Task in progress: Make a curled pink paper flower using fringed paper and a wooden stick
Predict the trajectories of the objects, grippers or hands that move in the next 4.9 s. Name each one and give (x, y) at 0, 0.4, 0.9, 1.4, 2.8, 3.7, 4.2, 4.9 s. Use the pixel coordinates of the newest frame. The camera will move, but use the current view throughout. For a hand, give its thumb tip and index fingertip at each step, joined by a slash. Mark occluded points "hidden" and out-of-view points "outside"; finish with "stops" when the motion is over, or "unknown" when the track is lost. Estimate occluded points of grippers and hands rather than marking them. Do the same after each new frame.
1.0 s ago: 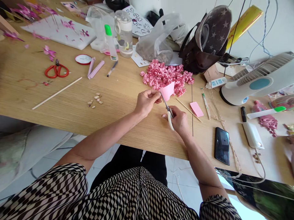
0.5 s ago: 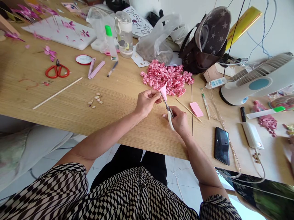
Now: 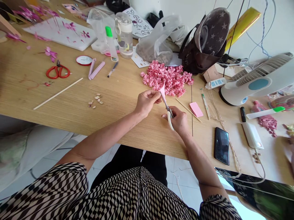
white-handled scissors: (169, 112) (175, 108) (207, 104) (207, 111) (236, 145) stops
fringed pink paper: (163, 91) (156, 89) (171, 120) (166, 134) (150, 141) (148, 145) stops
thin wooden stick: (189, 111) (189, 111) (189, 111) (189, 111) (189, 111) (185, 109) (165, 120) (156, 136)
left hand: (163, 93)/(160, 95) (152, 86)/(148, 88) (162, 107)/(161, 106) (159, 120)/(159, 118) (142, 134)/(145, 130) (146, 144)/(147, 135) (142, 138)/(143, 133) (142, 143)/(143, 139)
right hand: (162, 114)/(166, 111) (169, 109)/(172, 104) (205, 111)/(209, 105) (207, 118)/(208, 113) (166, 134)/(162, 129) (191, 111)/(188, 110) (170, 126)/(167, 124) (161, 142)/(158, 139)

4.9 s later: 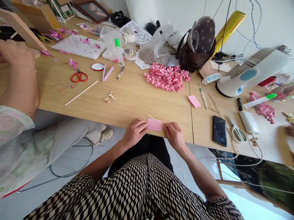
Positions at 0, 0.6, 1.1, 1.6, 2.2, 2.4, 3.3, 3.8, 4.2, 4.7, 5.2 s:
thin wooden stick: (160, 123) (159, 127) (157, 131) (157, 133) (158, 130) (158, 128) (156, 131) (156, 131) (156, 130) (161, 131) (160, 131)
left hand: (148, 128)/(149, 125) (145, 132)/(146, 129) (145, 132)/(145, 131) (145, 131)/(144, 131) (145, 129)/(144, 131) (145, 130)/(144, 131) (143, 128)/(143, 128) (143, 127)/(142, 129) (143, 126)/(142, 129) (140, 127)/(141, 126) (141, 133)/(142, 130)
right hand: (165, 128)/(162, 126) (165, 131)/(162, 129) (163, 134)/(160, 132) (164, 136)/(160, 134) (164, 133)/(161, 132) (164, 131)/(161, 130) (161, 132)/(158, 132) (162, 132)/(158, 132) (159, 131)/(155, 130) (150, 130)/(145, 130) (151, 131)/(145, 130)

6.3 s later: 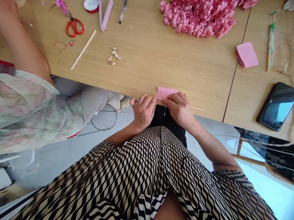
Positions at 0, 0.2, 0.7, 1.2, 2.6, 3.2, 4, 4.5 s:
thin wooden stick: (180, 105) (180, 103) (178, 101) (178, 101) (174, 96) (173, 96) (175, 96) (176, 93)
left hand: (156, 102)/(157, 99) (157, 102)/(158, 97) (160, 101)/(160, 94) (156, 100)/(158, 95) (160, 101)/(161, 94) (161, 100)/(162, 92) (157, 100)/(160, 91) (160, 97)/(161, 89)
right hand: (166, 103)/(161, 101) (167, 101)/(163, 99) (175, 100)/(171, 99) (176, 99)/(170, 100) (165, 89)/(163, 92) (164, 90)/(162, 92) (170, 93)/(168, 97) (176, 88)/(172, 89)

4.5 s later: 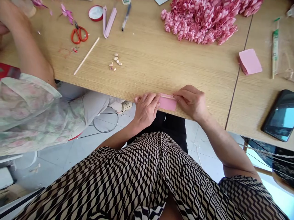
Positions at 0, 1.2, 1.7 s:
right hand: (176, 95)/(172, 95) (183, 89)/(179, 89) (184, 89)/(180, 88)

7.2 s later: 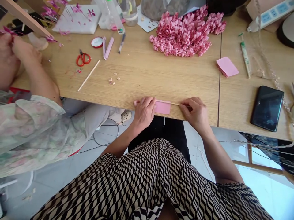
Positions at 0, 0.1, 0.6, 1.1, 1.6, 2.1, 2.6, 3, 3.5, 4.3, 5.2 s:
thin wooden stick: (173, 104) (173, 105) (172, 104) (173, 104) (183, 102) (174, 109) (169, 111) (156, 112) (165, 113) (167, 117) (168, 118)
left hand: (155, 106)/(157, 100) (155, 106)/(157, 100) (152, 102)/(154, 96) (154, 100)/(155, 101) (153, 100)/(155, 99) (148, 113)/(150, 111) (149, 117)/(151, 115) (150, 117)/(152, 114) stops
right hand: (182, 105)/(180, 105) (181, 105)/(180, 106) (179, 105)/(178, 105) (183, 104)/(181, 106) (192, 105)/(190, 105) (185, 111)/(183, 111) (180, 112)/(177, 114) (169, 110)/(165, 111) (177, 114)/(174, 116) (181, 120)/(174, 118) (183, 119)/(175, 119)

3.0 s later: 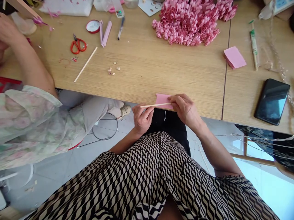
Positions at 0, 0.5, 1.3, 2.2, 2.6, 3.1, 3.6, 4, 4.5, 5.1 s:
thin wooden stick: (160, 105) (169, 106) (171, 110) (171, 111) (171, 110) (171, 110) (172, 108) (172, 106) stops
left hand: (153, 110)/(155, 107) (155, 112)/(156, 111) (154, 111)/(156, 109) (154, 111)/(157, 109) (155, 110)/(157, 108) (154, 110)/(158, 107) (159, 111)/(159, 104) (160, 108)/(159, 101) (157, 109)/(157, 101) (155, 102)/(157, 99)
right hand: (173, 102)/(169, 104) (182, 107)/(178, 109) (185, 113)/(178, 111) (187, 113)/(179, 112) (188, 112)/(179, 113) (190, 112)/(178, 113) (189, 110)/(179, 111) (182, 108)/(178, 109) (184, 106)/(179, 110) (185, 106)/(180, 110)

